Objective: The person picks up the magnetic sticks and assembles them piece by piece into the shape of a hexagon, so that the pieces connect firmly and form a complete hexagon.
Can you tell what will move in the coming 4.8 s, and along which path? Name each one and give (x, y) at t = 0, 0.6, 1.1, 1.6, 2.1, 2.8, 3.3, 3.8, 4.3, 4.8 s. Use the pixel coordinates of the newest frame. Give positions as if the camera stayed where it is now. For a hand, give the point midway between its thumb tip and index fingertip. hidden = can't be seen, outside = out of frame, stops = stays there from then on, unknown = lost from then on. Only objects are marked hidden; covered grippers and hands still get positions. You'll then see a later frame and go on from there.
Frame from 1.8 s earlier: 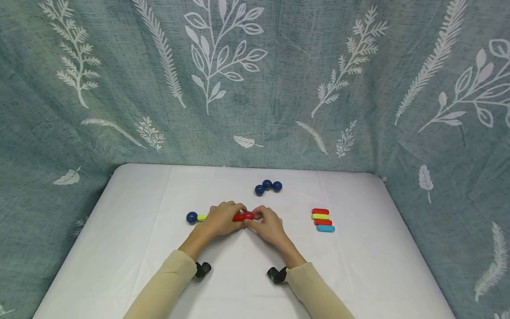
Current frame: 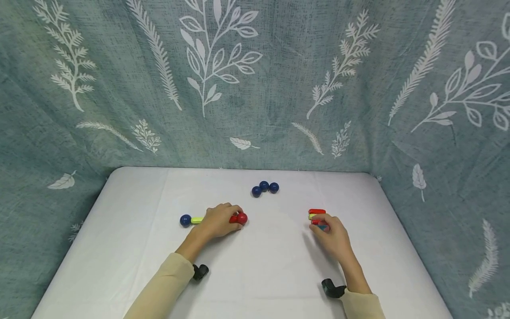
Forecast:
light blue magnetic stick: (323, 228) (322, 228) (323, 230) (322, 232) (305, 231) (276, 222) (262, 219) (256, 219) (254, 219) (245, 220)
right hand: (316, 220) (328, 225) (329, 228) (328, 230) (311, 229) (281, 220) (269, 217) (264, 217) (261, 217) (252, 218)

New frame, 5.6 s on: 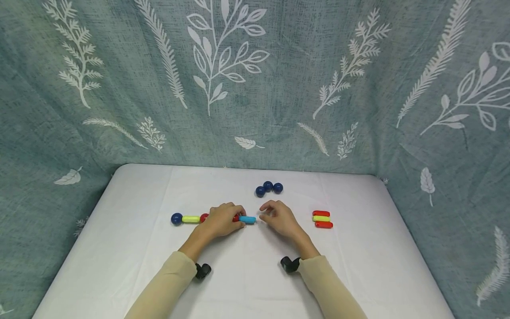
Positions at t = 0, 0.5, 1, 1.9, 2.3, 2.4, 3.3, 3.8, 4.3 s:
dark blue magnetic ball: (278, 188) (278, 188) (278, 187) (278, 188) (276, 201) (273, 206) (262, 219) stops
right hand: (266, 211) (281, 191) (284, 184) (284, 187) (281, 199) (279, 204) (267, 217) stops

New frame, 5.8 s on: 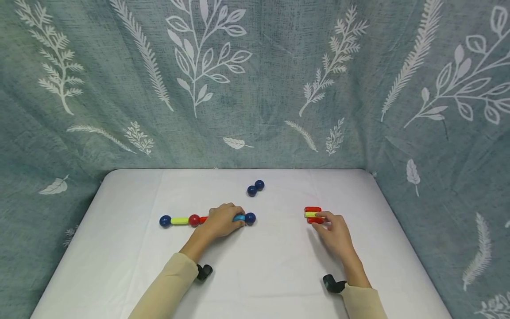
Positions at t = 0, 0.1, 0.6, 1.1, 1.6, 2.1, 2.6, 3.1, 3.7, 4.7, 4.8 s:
red magnetic stick: (316, 221) (316, 221) (316, 222) (316, 224) (301, 225) (278, 221) (267, 219) (264, 218) (260, 217) (258, 215) (257, 214)
right hand: (318, 217) (320, 217) (322, 219) (322, 222) (307, 223) (285, 219) (275, 217) (271, 216) (268, 216) (265, 213) (264, 213)

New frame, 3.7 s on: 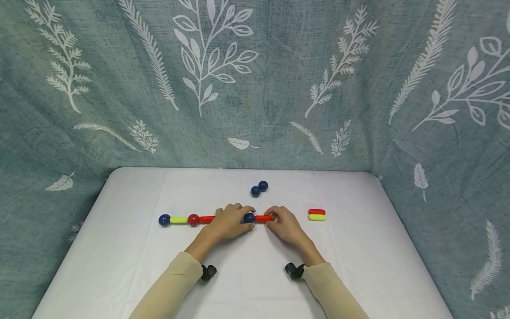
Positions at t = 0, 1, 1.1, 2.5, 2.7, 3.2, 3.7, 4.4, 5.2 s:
dark blue magnetic ball: (263, 186) (263, 186) (263, 186) (263, 185) (263, 185) (267, 185) (273, 198) (273, 215) (271, 216)
right hand: (272, 217) (269, 214) (267, 214) (269, 183) (269, 183) (273, 184) (278, 196) (278, 213) (276, 215)

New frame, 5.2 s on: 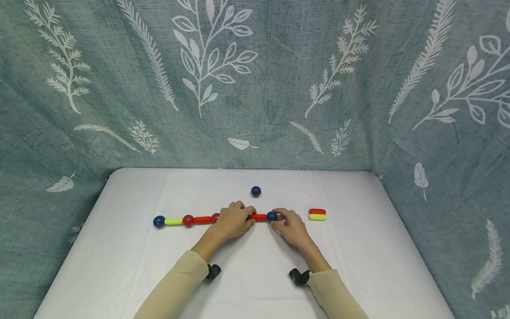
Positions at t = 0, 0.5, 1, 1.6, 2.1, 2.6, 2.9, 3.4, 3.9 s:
yellow-green magnetic stick: (317, 217) (317, 217) (317, 217) (317, 219) (317, 220) (311, 219) (303, 220) (293, 219) (286, 219)
right hand: (276, 215) (287, 216) (320, 215) (324, 217) (324, 220) (318, 218) (310, 219) (301, 218) (293, 217)

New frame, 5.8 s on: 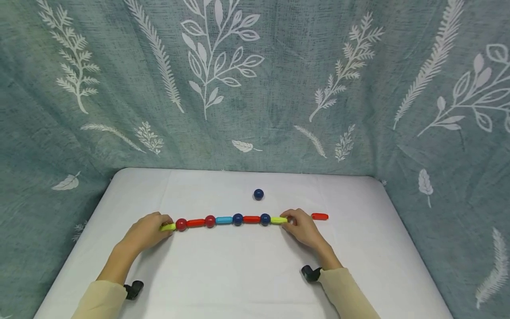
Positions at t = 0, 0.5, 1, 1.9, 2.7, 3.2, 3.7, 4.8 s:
magnetic stick and ball chain: (181, 225) (168, 223) (166, 232) (178, 249) (191, 266) (187, 223) (186, 230) (185, 230)
light blue magnetic stick: (224, 220) (209, 207) (201, 207) (197, 213) stops
dark blue magnetic ball: (237, 219) (222, 204) (214, 202) (207, 203) stops
red magnetic stick: (252, 219) (235, 207) (227, 205) (220, 206) (219, 204) hidden hidden hidden
dark blue magnetic ball: (265, 219) (248, 209) (239, 208) (232, 207) (232, 207) hidden hidden hidden
yellow-green magnetic stick: (279, 220) (260, 213) (251, 212) (245, 211) stops
left hand: (181, 228) (171, 232) (178, 246) (196, 262) (217, 227) (246, 204) stops
right hand: (286, 218) (268, 213) (259, 211) (254, 210) (253, 209) (254, 207) (254, 206) (265, 191)

